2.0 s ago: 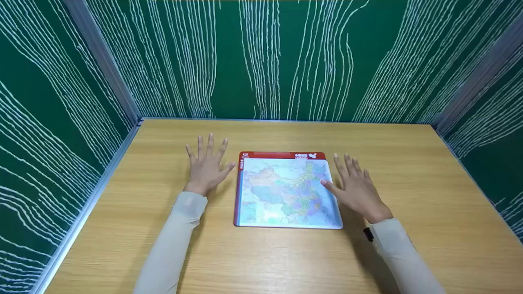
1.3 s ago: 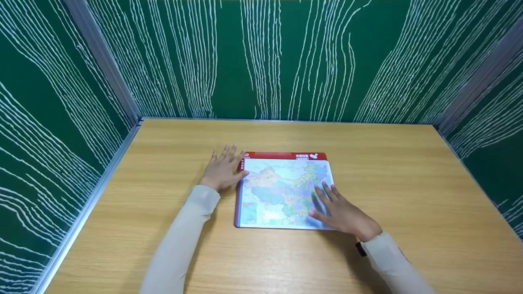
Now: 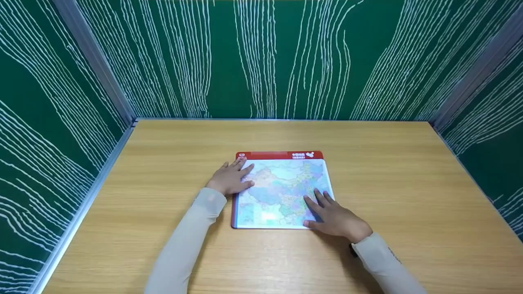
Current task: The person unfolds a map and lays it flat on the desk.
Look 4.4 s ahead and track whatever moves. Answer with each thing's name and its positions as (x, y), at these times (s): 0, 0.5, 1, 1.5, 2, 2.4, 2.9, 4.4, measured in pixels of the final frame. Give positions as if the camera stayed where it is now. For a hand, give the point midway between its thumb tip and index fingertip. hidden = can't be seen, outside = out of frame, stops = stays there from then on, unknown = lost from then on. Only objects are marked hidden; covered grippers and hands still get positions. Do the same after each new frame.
right hand: (315, 208) (315, 208) (317, 208) (319, 206) (321, 204) (322, 202) (323, 197) (323, 186)

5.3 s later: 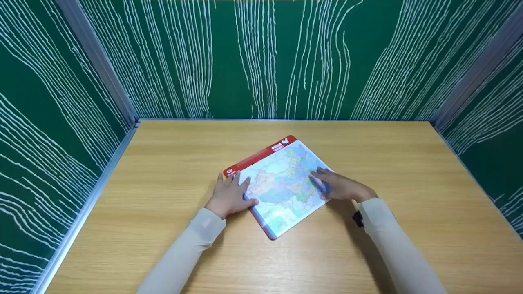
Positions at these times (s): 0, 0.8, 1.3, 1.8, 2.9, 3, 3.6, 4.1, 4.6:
left hand: (264, 189) (259, 169) unknown
right hand: (325, 183) (305, 193) (292, 205) (288, 209) (290, 214) (290, 214) (293, 213) (297, 214) (301, 214)

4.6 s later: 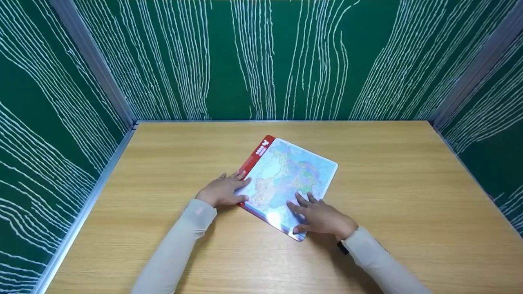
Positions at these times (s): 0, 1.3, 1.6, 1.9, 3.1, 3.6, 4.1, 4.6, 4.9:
right hand: (301, 215) (309, 212) (309, 209) (310, 208) (311, 204) (311, 204) (307, 194) unknown

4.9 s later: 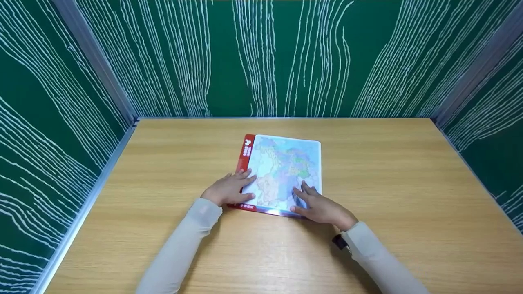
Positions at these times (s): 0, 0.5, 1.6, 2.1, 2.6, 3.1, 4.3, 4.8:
right hand: (302, 195) (303, 195) (305, 197) (305, 196) (309, 188) (325, 168) (327, 169) (327, 171)

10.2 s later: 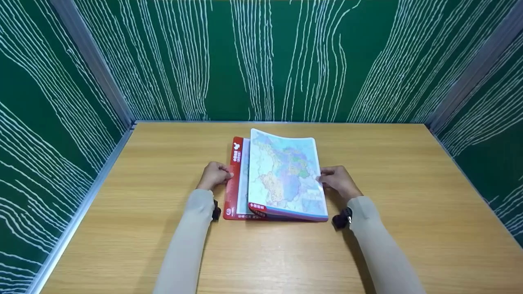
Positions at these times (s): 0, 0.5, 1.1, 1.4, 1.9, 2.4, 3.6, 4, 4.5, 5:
left hand: (243, 173) (242, 173) (241, 173) (240, 173) (237, 174) (237, 174) (232, 173) stops
right hand: (327, 173) (328, 174) (330, 173) (332, 174) (334, 174) (336, 176) (340, 176) (343, 175) (345, 175) (348, 175)

